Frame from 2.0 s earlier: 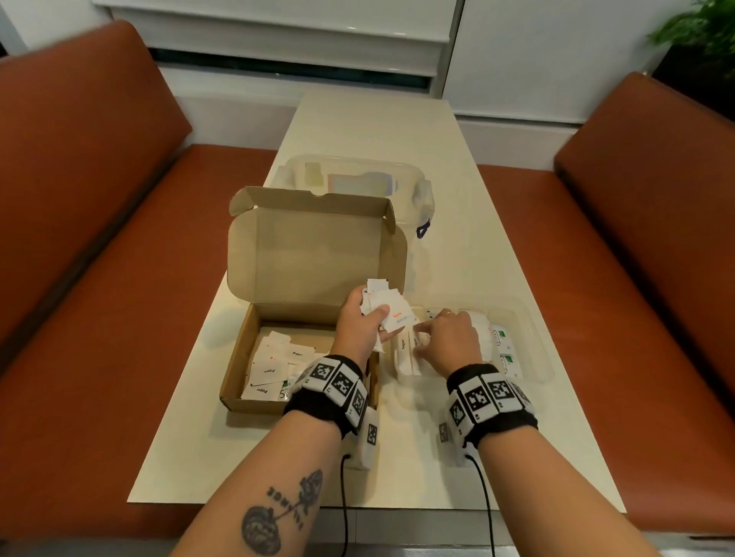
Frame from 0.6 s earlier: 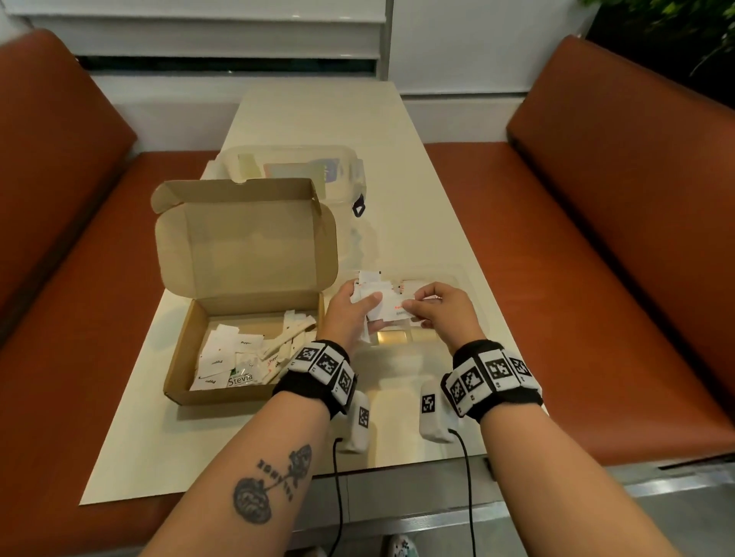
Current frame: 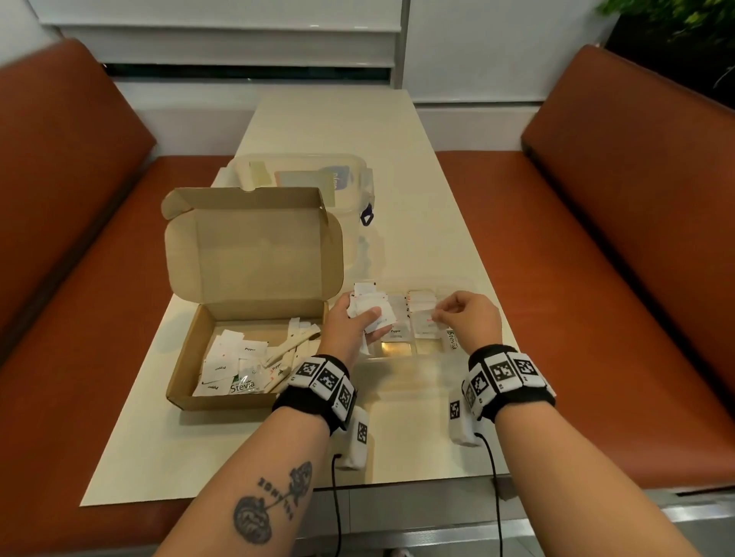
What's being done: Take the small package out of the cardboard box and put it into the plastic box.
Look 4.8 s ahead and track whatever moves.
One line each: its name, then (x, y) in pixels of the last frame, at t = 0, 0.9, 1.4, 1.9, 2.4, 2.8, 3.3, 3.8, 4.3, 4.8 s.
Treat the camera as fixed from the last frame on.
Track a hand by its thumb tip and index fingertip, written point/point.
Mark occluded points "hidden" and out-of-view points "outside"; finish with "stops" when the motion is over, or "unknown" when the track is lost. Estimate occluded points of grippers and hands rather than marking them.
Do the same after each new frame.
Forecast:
bunch of small white packets: (371, 307) (380, 312) (378, 308) (391, 311) (389, 309) (380, 301) stops
white sachet with red print: hidden hidden (386, 313) (398, 316) (407, 311) (425, 312) (424, 322) (423, 320) hidden hidden
white sachet with red print: hidden hidden hidden hidden hidden hidden hidden hidden (393, 307) (423, 313)
left hand: (378, 310)/(370, 292) (386, 317)/(381, 298) (374, 299)/(379, 295) (390, 304)/(395, 301) (395, 309)/(396, 298) (381, 300)/(381, 288) (381, 300)/(380, 289) (384, 302)/(382, 291) (388, 309)/(384, 295) (383, 298)/(381, 290)
right hand: (434, 313)/(437, 311) (422, 315)/(432, 315) (386, 325)/(401, 315) (398, 324)/(418, 320) (413, 312)/(417, 313) (439, 308)/(447, 308) (429, 332)/(435, 323) (431, 332)/(439, 325) (406, 297)/(411, 303) (436, 307)/(440, 308)

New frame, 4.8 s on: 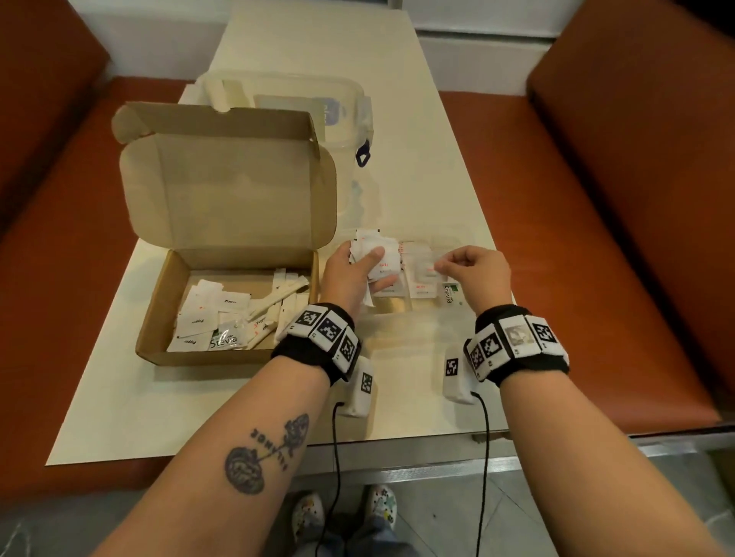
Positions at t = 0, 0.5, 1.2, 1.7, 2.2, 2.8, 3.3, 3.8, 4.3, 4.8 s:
white sachet with red print: hidden hidden hidden (388, 266) (392, 270) (418, 278) (418, 280) (416, 276) hidden hidden
right hand: (437, 261)/(441, 262) (427, 281)/(428, 282) (421, 287)/(433, 286) (406, 258)/(415, 264) (397, 273)/(410, 268) (425, 281)/(431, 282) (429, 292)/(430, 286) (423, 270)/(428, 267) (394, 265)/(404, 248) (395, 267)/(408, 258)

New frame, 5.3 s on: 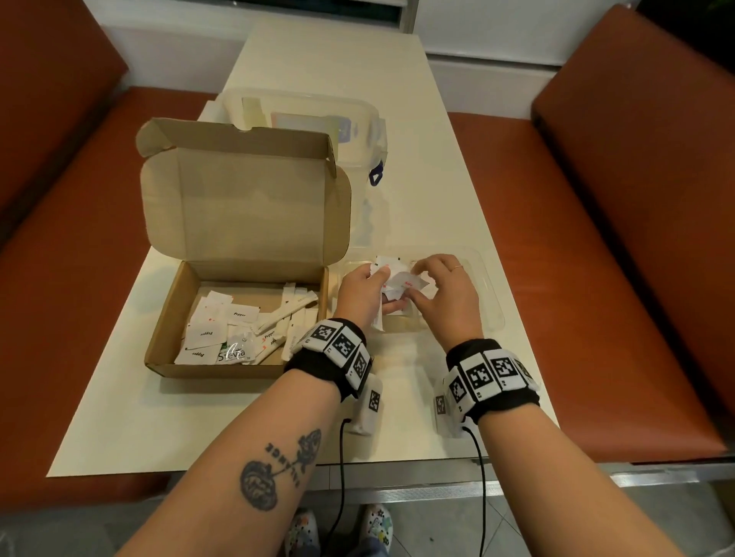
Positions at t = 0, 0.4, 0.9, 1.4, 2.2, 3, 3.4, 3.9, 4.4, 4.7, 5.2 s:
white sachet with red print: (413, 284) (431, 291) (428, 298) (427, 298) hidden hidden hidden hidden hidden hidden hidden
white sachet with red print: hidden (395, 273) (398, 276) (400, 277) (397, 280) (425, 294) stops
right hand: (409, 288)/(411, 275) (439, 282)/(438, 288) (434, 296)/(434, 293) (433, 299)/(439, 291) (411, 284)/(417, 279) (443, 294)/(439, 296) (437, 294)/(437, 297) (429, 297)/(436, 286) (431, 303)/(434, 281) (431, 306)/(432, 283) (433, 299)/(435, 282)

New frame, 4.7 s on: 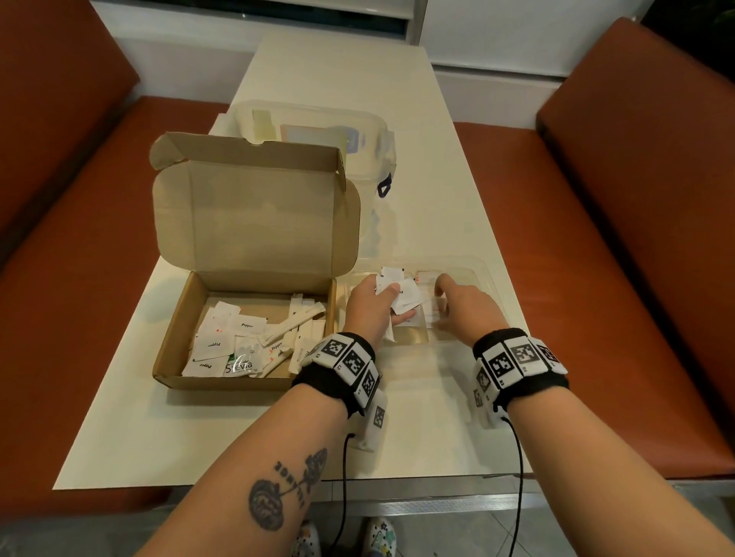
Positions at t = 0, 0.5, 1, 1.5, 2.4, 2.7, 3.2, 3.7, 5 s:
bunch of small white packets: (397, 291) (399, 291) (398, 291) (397, 291) (396, 291) (394, 290) (398, 291) (396, 284) (377, 273)
white pepper sachet: hidden hidden hidden hidden (406, 303) (408, 302) (416, 301) (414, 292) (392, 317)
left hand: (395, 286)/(399, 280) (396, 287)/(400, 281) (395, 287)/(399, 282) (395, 288)/(398, 281) (401, 289)/(401, 280) (405, 298)/(402, 283) (413, 302)/(405, 281) (404, 286)/(402, 275) (383, 271)/(381, 261)
right hand: (439, 318)/(440, 295) (441, 312)/(442, 294) (438, 310)/(444, 299) (443, 315)/(440, 316) (415, 288)/(425, 295) (411, 308)/(425, 306) (425, 294)/(441, 281) (421, 291)/(427, 290) (394, 315)/(400, 315)

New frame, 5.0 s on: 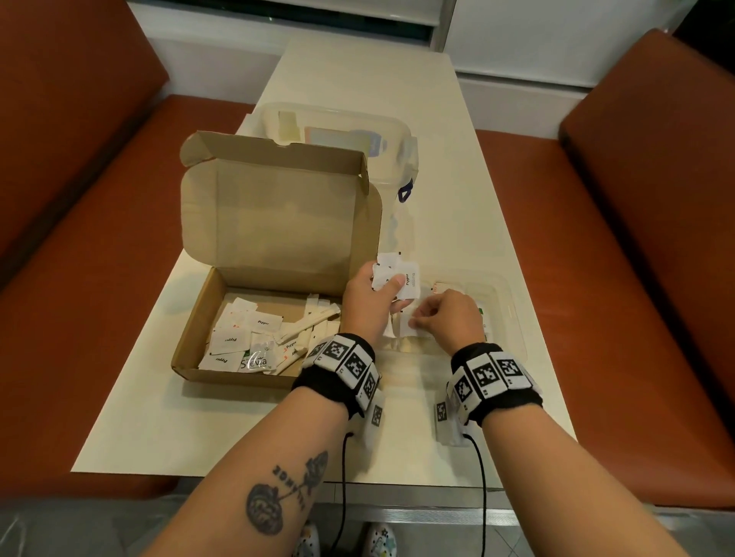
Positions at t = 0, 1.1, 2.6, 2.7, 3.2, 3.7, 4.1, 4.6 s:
bunch of small white packets: (395, 278) (402, 283) (400, 284) (402, 285) (410, 292) (404, 290) (398, 281) (399, 282)
white pepper sachet: (405, 281) (422, 289) (411, 323) (410, 324) (416, 327) (416, 327) hidden hidden
white pepper sachet: hidden hidden hidden hidden (417, 299) (433, 295) (415, 318) (410, 324)
left hand: (401, 276)/(399, 266) (411, 284)/(409, 272) (403, 285)/(403, 268) (407, 286)/(406, 271) (417, 283)/(420, 281) (405, 279)/(404, 275) (397, 268)/(403, 266) (399, 269)/(406, 270)
right hand: (409, 320)/(415, 321) (437, 282)/(437, 282) (424, 313)/(426, 313) (422, 316)/(426, 314) (432, 294)/(429, 299) (443, 290)/(446, 293) (424, 314)/(423, 317) (418, 322)/(424, 312)

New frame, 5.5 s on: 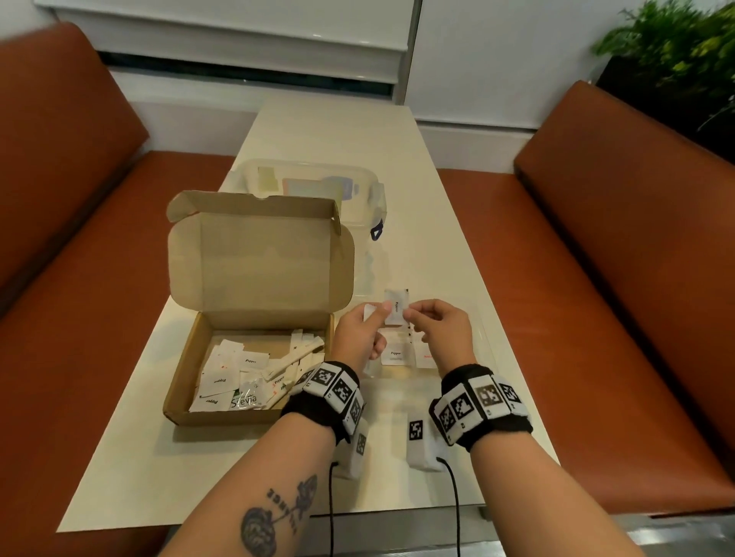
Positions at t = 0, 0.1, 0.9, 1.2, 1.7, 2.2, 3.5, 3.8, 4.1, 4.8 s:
white pepper sachet: (396, 307) (405, 302) (391, 320) (394, 344) (391, 346) hidden hidden (394, 343) stops
narrow white stick packet: (370, 327) (369, 317) (346, 318) (328, 317) (331, 318) (359, 337) (360, 346) stops
left hand: (388, 301)/(389, 311) (394, 308)/(390, 314) (368, 307)/(369, 311) (336, 305)/(352, 312) (340, 304)/(354, 312) (346, 293)/(363, 298) (330, 300)/(332, 299) (304, 308)/(307, 309) (252, 329)/(244, 330) (258, 381)/(228, 356)
right hand: (406, 311)/(408, 310) (414, 310)/(415, 310) (400, 321)/(402, 321) (409, 345)/(402, 349) (403, 350)/(406, 346) (350, 355)/(355, 339) (370, 339)/(368, 339) (328, 339)/(326, 343) (303, 381)/(299, 384) (307, 384)/(304, 383)

